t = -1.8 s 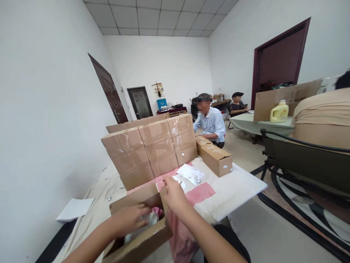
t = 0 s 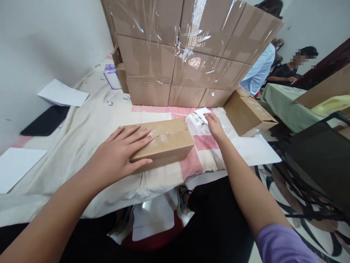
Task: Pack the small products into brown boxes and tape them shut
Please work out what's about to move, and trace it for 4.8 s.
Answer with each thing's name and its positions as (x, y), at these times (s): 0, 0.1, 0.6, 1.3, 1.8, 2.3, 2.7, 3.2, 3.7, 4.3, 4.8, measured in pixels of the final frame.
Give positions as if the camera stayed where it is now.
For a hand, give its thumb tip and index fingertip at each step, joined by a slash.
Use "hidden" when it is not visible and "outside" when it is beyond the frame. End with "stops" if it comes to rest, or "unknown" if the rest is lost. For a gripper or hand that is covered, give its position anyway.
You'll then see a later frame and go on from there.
left hand: (151, 161)/(152, 137) (148, 163)/(151, 138) (146, 162)/(150, 138) (145, 161)/(150, 138) (142, 158)/(150, 138) (141, 156)/(149, 138) (142, 154)/(152, 138) (140, 154)/(150, 138) stops
right hand: (205, 116)/(201, 116) (203, 119)/(201, 121) (197, 123)/(201, 126) unknown

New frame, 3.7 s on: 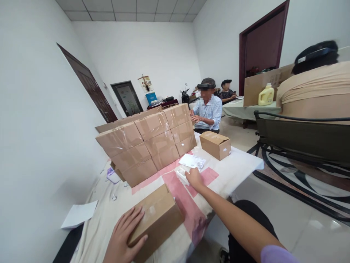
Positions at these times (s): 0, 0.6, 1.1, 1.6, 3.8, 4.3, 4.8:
right hand: (187, 172)/(189, 175) (188, 176)/(188, 178) (185, 175)/(187, 178) (185, 174)/(187, 174) (159, 234)/(156, 229) (160, 238)/(156, 236) (158, 237)/(155, 234)

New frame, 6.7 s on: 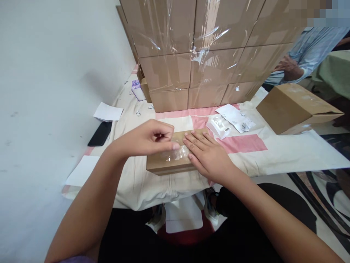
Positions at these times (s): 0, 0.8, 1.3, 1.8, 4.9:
long brown cardboard box with tape marks: (178, 153) (176, 152) (177, 153) (173, 159) (172, 152)
left hand: (178, 148)/(157, 145) (174, 135)/(175, 134) (174, 143)/(173, 134) (170, 146)/(173, 136) unknown
right hand: (189, 154)/(183, 141) (190, 152)/(182, 141) (235, 124)/(227, 116) (243, 126)/(235, 126) (211, 154)/(207, 156)

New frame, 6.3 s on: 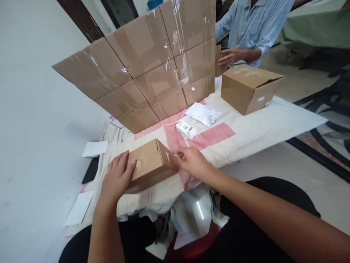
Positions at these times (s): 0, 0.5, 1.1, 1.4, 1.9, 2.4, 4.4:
long brown cardboard box with tape marks: (148, 166) (146, 167) (147, 166) (147, 166) (145, 166) (145, 165) (298, 111)
small white sticker label: (175, 154) (169, 155) (169, 157) (168, 158) hidden hidden hidden
left hand: (132, 161)/(129, 151) (132, 161)/(128, 152) (132, 160)/(128, 152) (132, 160)/(129, 152) (133, 160)/(130, 152) (133, 160)/(130, 151) (153, 166)/(152, 162)
right hand: (178, 157)/(176, 158) (171, 154)/(168, 156) (170, 160)/(169, 160) (173, 159)/(169, 161) (173, 160)/(170, 162) (172, 161)/(169, 160) (322, 118)/outside

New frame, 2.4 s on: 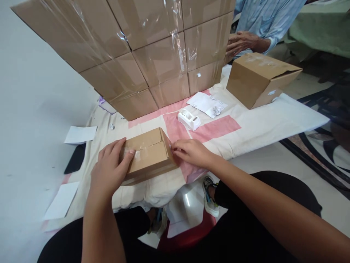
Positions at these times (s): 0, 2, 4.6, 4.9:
long brown cardboard box with tape marks: (147, 156) (312, 107) hidden hidden
brown cardboard box with open flaps: hidden hidden (86, 77) (6, 78)
purple tissue pack: (106, 105) (106, 105) hidden outside
left hand: (132, 149)/(126, 139) (153, 157)/(152, 153) unknown
right hand: (175, 152)/(172, 152) (341, 116)/outside (90, 96)/(89, 99) (29, 97)/(40, 102)

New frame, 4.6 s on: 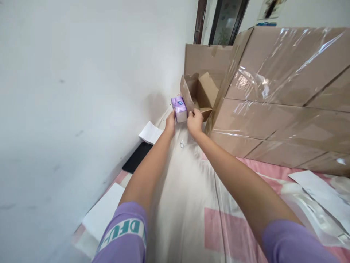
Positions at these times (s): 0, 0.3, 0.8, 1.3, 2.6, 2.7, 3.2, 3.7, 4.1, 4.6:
brown cardboard box with open flaps: (200, 95) (180, 82) (275, 257) (271, 232) outside outside outside hidden hidden hidden
purple tissue pack: hidden (123, 126) hidden outside hidden hidden hidden hidden hidden hidden
right hand: (190, 112)/(187, 114) (185, 108)/(192, 119) outside outside outside outside unknown

